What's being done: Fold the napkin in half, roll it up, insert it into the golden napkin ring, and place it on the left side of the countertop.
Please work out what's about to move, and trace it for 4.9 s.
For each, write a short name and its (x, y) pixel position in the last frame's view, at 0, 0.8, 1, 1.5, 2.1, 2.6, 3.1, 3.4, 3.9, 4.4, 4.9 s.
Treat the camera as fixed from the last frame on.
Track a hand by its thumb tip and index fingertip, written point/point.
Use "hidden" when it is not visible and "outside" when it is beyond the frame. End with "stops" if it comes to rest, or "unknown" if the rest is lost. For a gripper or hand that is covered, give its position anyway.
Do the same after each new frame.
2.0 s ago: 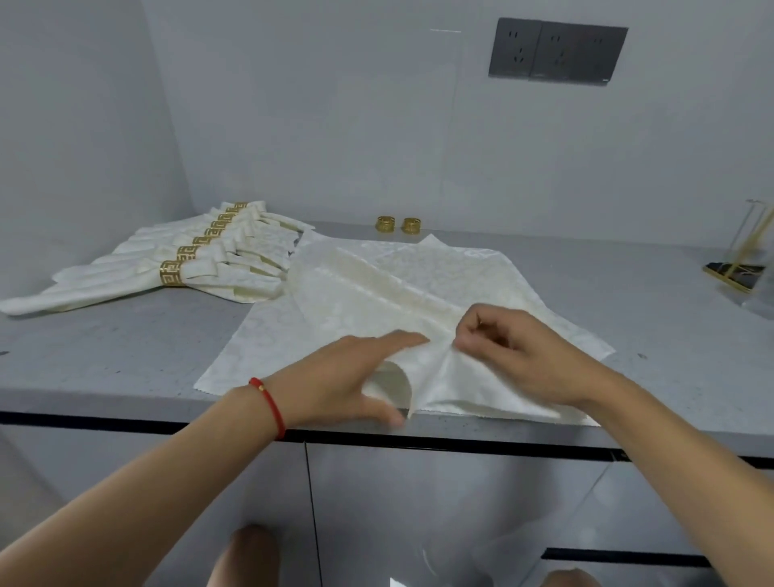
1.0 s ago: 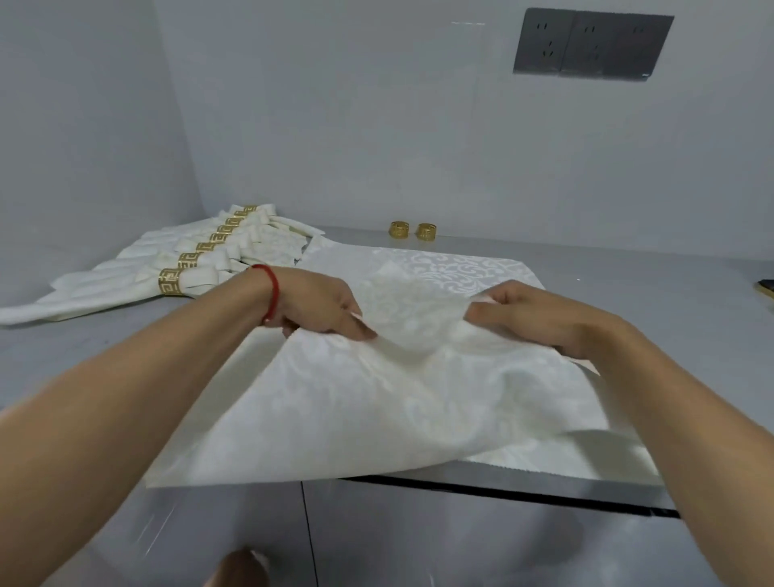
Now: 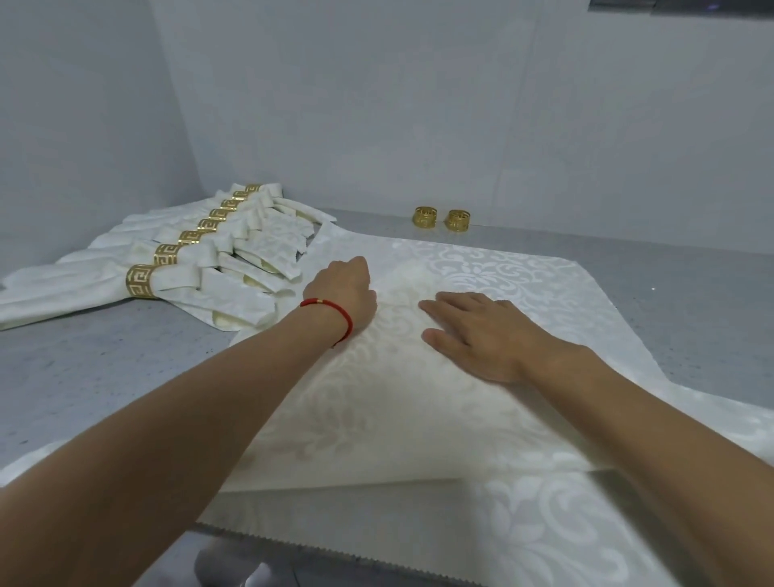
white patterned napkin: (411, 393) (409, 397) (414, 404) (426, 407) (421, 402) (426, 401) (424, 396) (428, 397) (438, 383) (439, 388) (435, 396)
left hand: (363, 290)/(357, 283) (388, 262)/(395, 273) (391, 259)/(401, 260) (396, 270)/(405, 274) (395, 274)/(415, 268) (397, 277)/(407, 270) (394, 283)/(411, 286) (395, 287)/(401, 294) (399, 285)/(419, 285) (414, 290)/(423, 296) (404, 293)/(419, 304)
right hand: (429, 329)/(427, 309) (424, 268)/(418, 270) (427, 279)/(418, 279) (426, 271)/(421, 268) (440, 276)/(422, 281) (436, 283)/(430, 288) (446, 287)/(432, 291) (445, 288)/(443, 291) (473, 286)/(460, 286) (466, 289)/(460, 295) (477, 305)/(463, 307)

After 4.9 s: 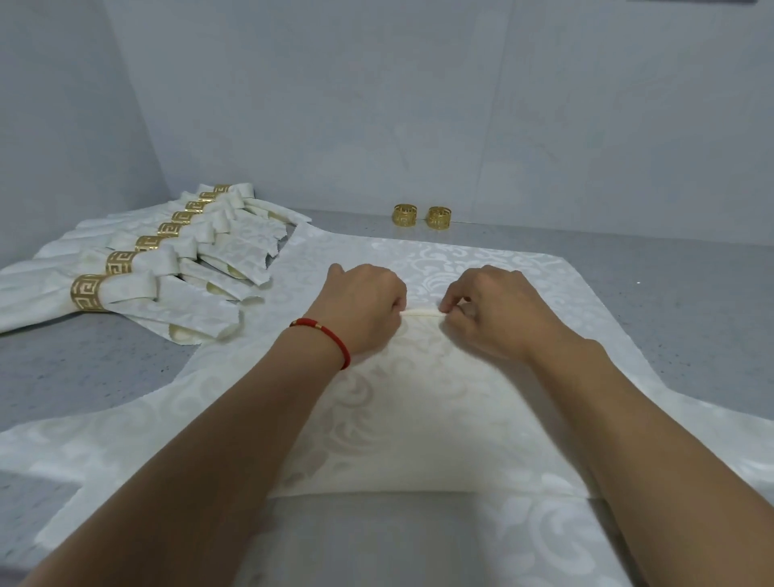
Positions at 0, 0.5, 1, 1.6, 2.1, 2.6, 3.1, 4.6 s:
white patterned napkin: (417, 405) (421, 404) (420, 407) (424, 411) (423, 415) (423, 408) (424, 419) (429, 451)
left hand: (381, 296)/(397, 308) (387, 303)/(398, 310) (387, 314)/(396, 309) (384, 322)/(394, 326) (371, 334)/(392, 337) (384, 347)/(387, 344) (377, 357)/(392, 360) (389, 418)/(404, 403)
right hand: (458, 307)/(444, 310) (462, 315)/(445, 314) (461, 318)/(447, 320) (457, 331)/(446, 328) (471, 355)/(458, 348) (471, 347)/(469, 348) (485, 367)/(461, 359) (488, 426)/(467, 418)

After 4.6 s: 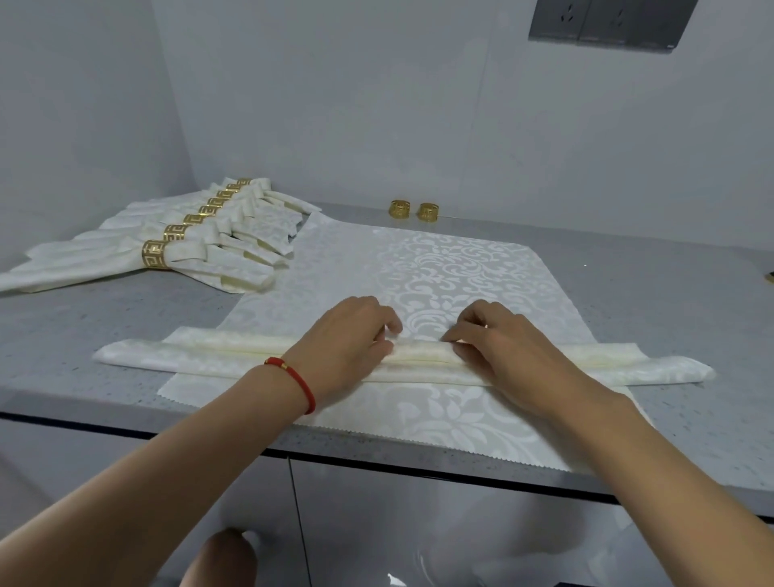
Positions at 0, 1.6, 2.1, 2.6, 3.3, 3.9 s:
white patterned napkin: (417, 361) (385, 366) (384, 371) (386, 369) (442, 365) (436, 363)
left hand: (389, 336)/(400, 328) (365, 353)/(353, 370) (384, 357)/(371, 353) (378, 362)/(385, 353) (400, 349)/(369, 343) (393, 356)/(370, 348)
right hand: (459, 343)/(444, 340) (393, 344)/(392, 312) (393, 356)/(391, 317) (391, 360)/(392, 314) (462, 357)/(483, 358) (454, 352)/(456, 357)

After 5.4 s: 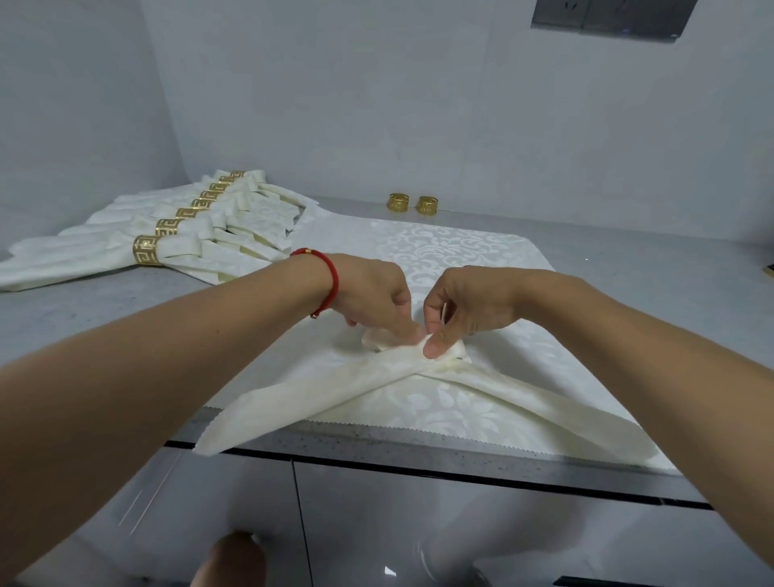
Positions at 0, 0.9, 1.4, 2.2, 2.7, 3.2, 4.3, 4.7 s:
white patterned napkin: (414, 359) (423, 342) (422, 341) (383, 253) (352, 236) (352, 227) (387, 230) (404, 239)
golden napkin ring: (427, 205) (427, 205) (427, 205) (427, 205) (424, 203) (467, 195) (443, 246) (424, 235)
left hand: (423, 340)/(404, 336) (416, 342)/(410, 330) (415, 333)/(408, 328) (363, 260)/(360, 249) (338, 241)/(329, 238) (335, 234)/(327, 234) (361, 246)/(358, 239) (381, 264)/(382, 253)
right hand: (419, 356)/(434, 342) (440, 339)/(416, 328) (432, 335)/(417, 329) (463, 229)/(455, 245) (420, 211)/(426, 198) (467, 193)/(466, 201) (444, 267)/(450, 237) (419, 250)/(436, 228)

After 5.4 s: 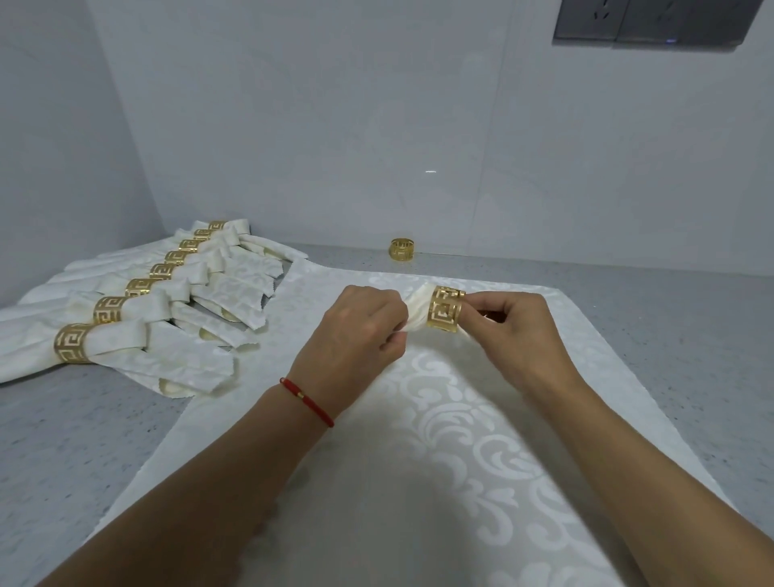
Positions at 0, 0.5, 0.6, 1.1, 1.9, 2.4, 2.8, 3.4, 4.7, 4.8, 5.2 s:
white patterned napkin: (417, 307) (426, 311) (426, 314) (414, 319) (401, 344) (407, 351) (400, 347) (393, 343) (389, 390) stops
golden napkin ring: (445, 309) (453, 310) (453, 313) (443, 312) (416, 311) (412, 311) (404, 306) (395, 309) (409, 376) stops
left hand: (377, 328)/(381, 329) (388, 327)/(388, 332) (391, 326)/(392, 334) (435, 351)/(424, 286) (431, 329)/(424, 302) (429, 322)/(418, 304) (420, 319)/(418, 300) (416, 319)/(409, 305) (393, 369)/(402, 352) (394, 369)/(400, 350) (381, 363)/(378, 356)
right hand: (452, 302)/(446, 307) (450, 304)/(451, 307) (448, 304)/(451, 305) (445, 314)/(445, 314) (428, 316)/(430, 319) (431, 312)/(432, 313) (428, 304)/(432, 307) (432, 296)/(435, 299) (432, 346)/(453, 380) (433, 348)/(450, 376) (407, 386)/(405, 356)

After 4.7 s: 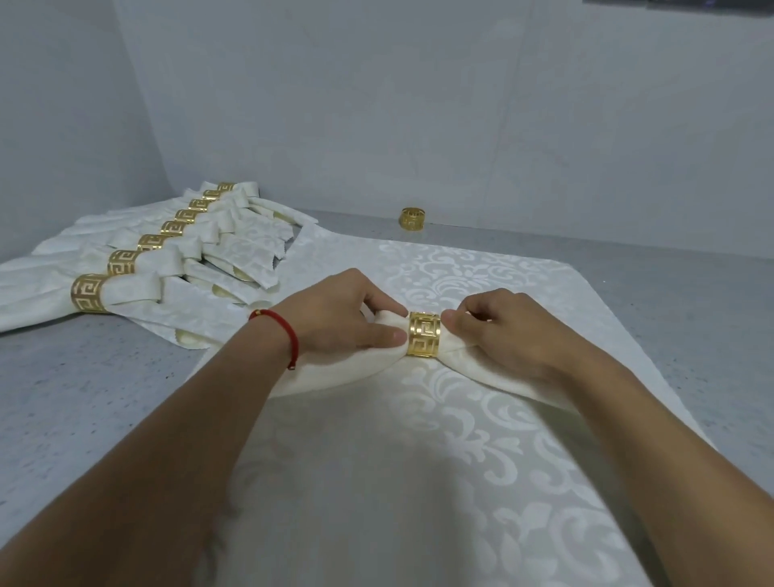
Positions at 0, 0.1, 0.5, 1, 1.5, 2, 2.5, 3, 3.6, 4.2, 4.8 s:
white patterned napkin: (405, 345) (405, 344) (402, 340) (412, 341) (403, 341) (400, 339) (397, 318) (66, 298) (41, 322) stops
white patterned napkin: (426, 381) (426, 381) (426, 381) (426, 381) (426, 381) (426, 381) (426, 381) (426, 381) (426, 381) (426, 381) (611, 481)
golden napkin ring: (423, 334) (424, 332) (428, 329) (429, 332) (422, 332) (422, 331) (416, 314) (87, 291) (56, 317) stops
left hand: (406, 330)/(415, 314) (406, 330)/(412, 312) (393, 323)/(391, 317) (437, 317)/(441, 302) (426, 313)/(420, 304) (411, 304)/(400, 308) (400, 277)/(388, 276) (63, 264)/(65, 270) (41, 296)/(40, 281) (211, 341)/(220, 330) (525, 429)/(506, 370)
right hand: (445, 309)/(463, 343) (446, 311)/(461, 340) (420, 345)/(418, 318) (446, 328)/(456, 324) (458, 326)/(465, 327) (420, 341)/(426, 297) (449, 278)/(480, 316) (146, 251)/(190, 307) (110, 284)/(140, 300) (386, 297)/(398, 295) (649, 424)/(699, 428)

